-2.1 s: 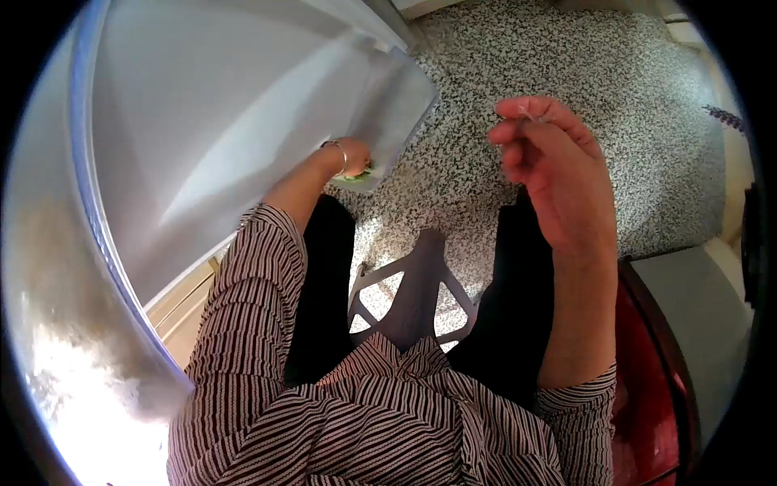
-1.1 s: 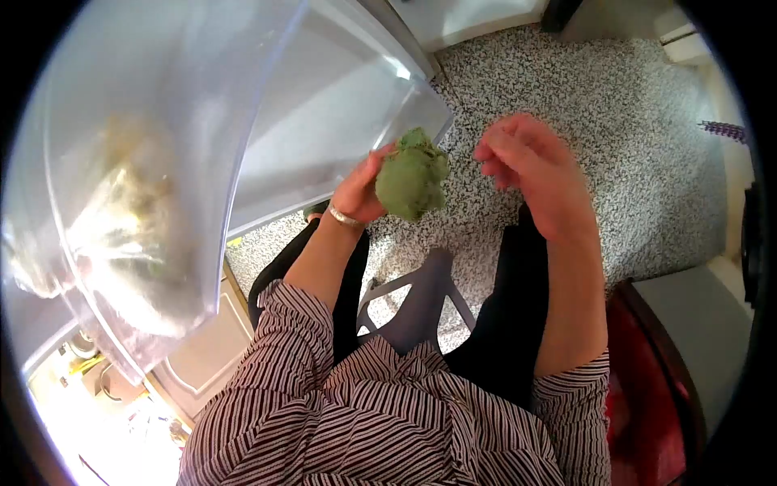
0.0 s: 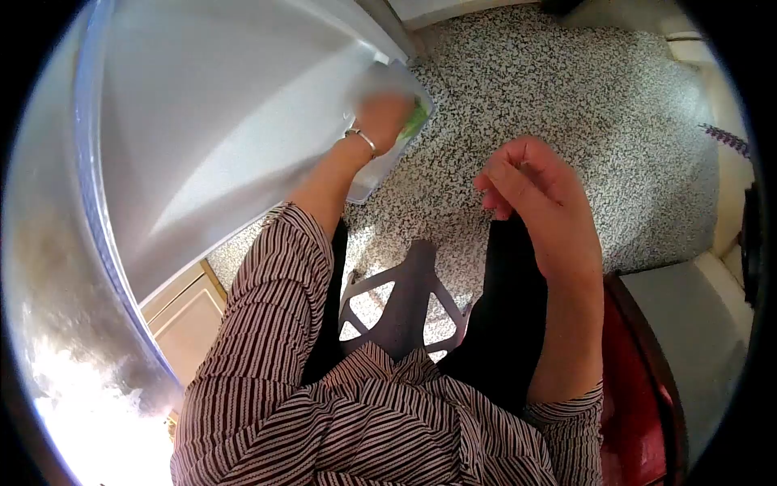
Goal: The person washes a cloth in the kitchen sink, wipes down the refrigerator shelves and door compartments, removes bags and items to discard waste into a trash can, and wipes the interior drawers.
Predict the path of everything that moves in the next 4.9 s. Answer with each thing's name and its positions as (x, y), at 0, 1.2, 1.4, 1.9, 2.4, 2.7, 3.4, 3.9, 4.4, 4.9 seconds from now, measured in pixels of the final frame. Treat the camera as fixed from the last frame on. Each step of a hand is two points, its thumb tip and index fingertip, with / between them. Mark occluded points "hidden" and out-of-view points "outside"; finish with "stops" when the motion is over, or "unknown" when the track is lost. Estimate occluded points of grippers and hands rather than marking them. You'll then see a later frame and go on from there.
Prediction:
green cleaning cloth: (413, 119) (347, 359) (346, 376) (356, 409) (279, 450) (145, 479) (203, 319) outside (136, 485) (129, 476)
left hand: (395, 129)/(407, 106) (319, 348)/(347, 344) (320, 361)/(342, 356) (323, 420)/(317, 390) unknown
right hand: (498, 165)/(492, 173) (374, 357)/(358, 339) (361, 390)/(341, 365) (354, 418)/(349, 394) (259, 462)/(255, 434) outside/(124, 467) (187, 317)/(195, 280) outside unknown

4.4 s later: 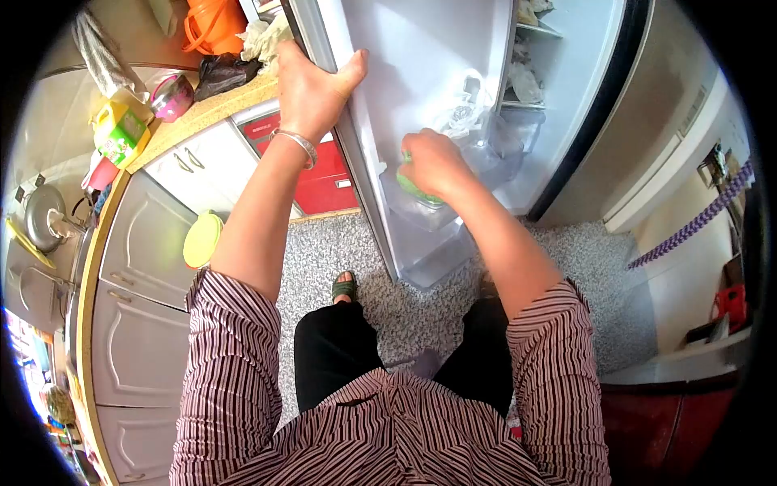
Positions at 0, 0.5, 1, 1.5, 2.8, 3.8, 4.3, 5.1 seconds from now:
green cleaning cloth: (413, 182) (408, 181) (395, 166) (457, 83) (532, 218) (468, 233) (448, 238) (436, 237)
refrigerator door with clear bins: (413, 97) (409, 106) (412, 104) (405, 113) (415, 143) (411, 136) (418, 148) (391, 163)
left hand: (366, 58)/(312, 56) (367, 59)/(313, 52) (368, 59)/(314, 52) (371, 65)/(316, 56) (350, 49)/(306, 46) (290, 36)/(270, 43) (331, 35)/(304, 39) (282, 24)/(271, 31)
right hand: (407, 165)/(409, 153) (401, 168)/(406, 151) (398, 160)/(407, 141) (450, 60)/(463, 45) (554, 207)/(555, 204) (452, 188)/(461, 180) (444, 236)/(452, 235) (441, 212)/(454, 205)

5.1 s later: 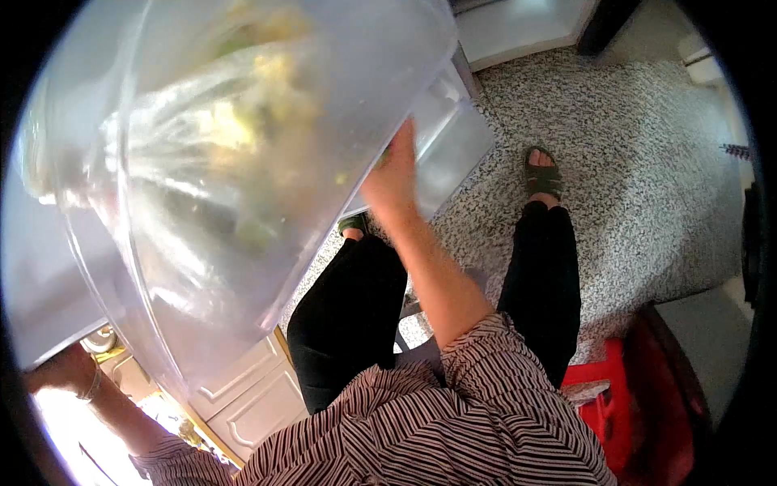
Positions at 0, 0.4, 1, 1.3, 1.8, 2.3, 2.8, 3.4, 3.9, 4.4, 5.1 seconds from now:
green cleaning cloth: (406, 142) (389, 151) (373, 192) (419, 152) (410, 171) (402, 192) (447, 174) (425, 143) (396, 173) (339, 207) (250, 250)
refrigerator door with clear bins: (170, 182) (159, 181) (168, 195) (163, 209) (147, 206) (129, 189) (132, 200) (125, 182) (126, 184) (142, 171) (247, 65)
right hand: (353, 141)/(375, 114) (391, 157)/(401, 143) (372, 190)/(384, 180) (430, 155)/(437, 140) (401, 191)/(406, 186) (393, 176)/(400, 172) (415, 193)/(417, 191) (436, 129)/(429, 121) (394, 176)/(392, 165) (351, 210)/(348, 190) (265, 259)/(247, 241)

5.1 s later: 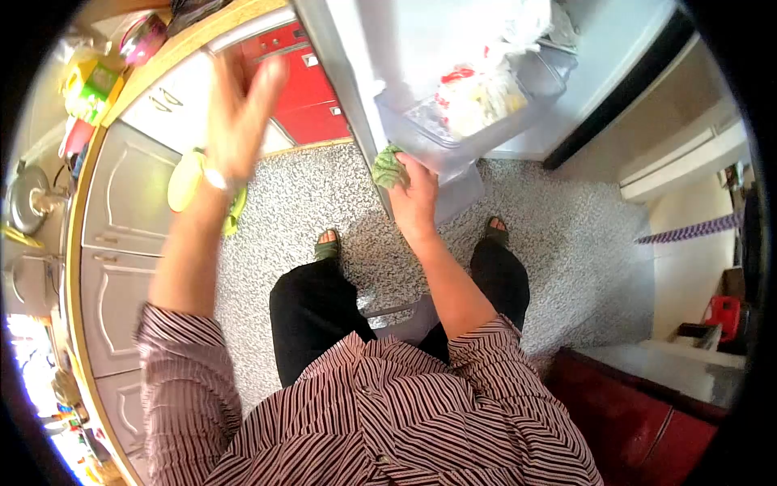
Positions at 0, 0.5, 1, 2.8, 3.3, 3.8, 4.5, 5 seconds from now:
green cleaning cloth: (387, 168) (383, 198) (344, 156) (277, 43) (408, 289) hidden hidden (417, 271)
refrigerator door with clear bins: (419, 73) (460, 60) (467, 15) outside outside stops
left hand: (277, 60)/(264, 55) (355, 293)/(357, 293) (351, 278)/(353, 282) (358, 270)/(366, 263) (344, 273)/(359, 273) (245, 66)/(240, 63) outside outside
right hand: (391, 180)/(397, 159) (388, 191)/(387, 182) (351, 151)/(357, 133) (310, 67)/(292, 31) (420, 287)/(413, 274) (446, 265)/(437, 265) (421, 224)/(416, 227) (416, 234)/(410, 236)

